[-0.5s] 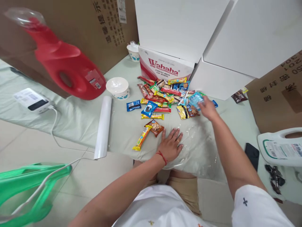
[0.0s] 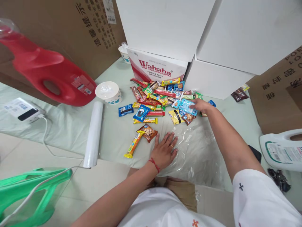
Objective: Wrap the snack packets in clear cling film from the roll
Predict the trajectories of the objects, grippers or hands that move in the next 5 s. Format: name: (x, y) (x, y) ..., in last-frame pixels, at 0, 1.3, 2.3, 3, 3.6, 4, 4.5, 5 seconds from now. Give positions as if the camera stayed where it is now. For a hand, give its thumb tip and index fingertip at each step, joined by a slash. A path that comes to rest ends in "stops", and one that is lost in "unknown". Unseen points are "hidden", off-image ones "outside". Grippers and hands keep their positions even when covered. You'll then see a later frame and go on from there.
bunch of light blue snack packets: hidden (195, 151) (191, 153) (192, 155) (187, 152) stops
single light blue snack packet: (176, 104) (176, 104) (176, 104) (176, 104) (176, 104) (188, 108) (191, 150) (190, 149)
left hand: (177, 150)/(178, 138) (171, 148)/(175, 138) stops

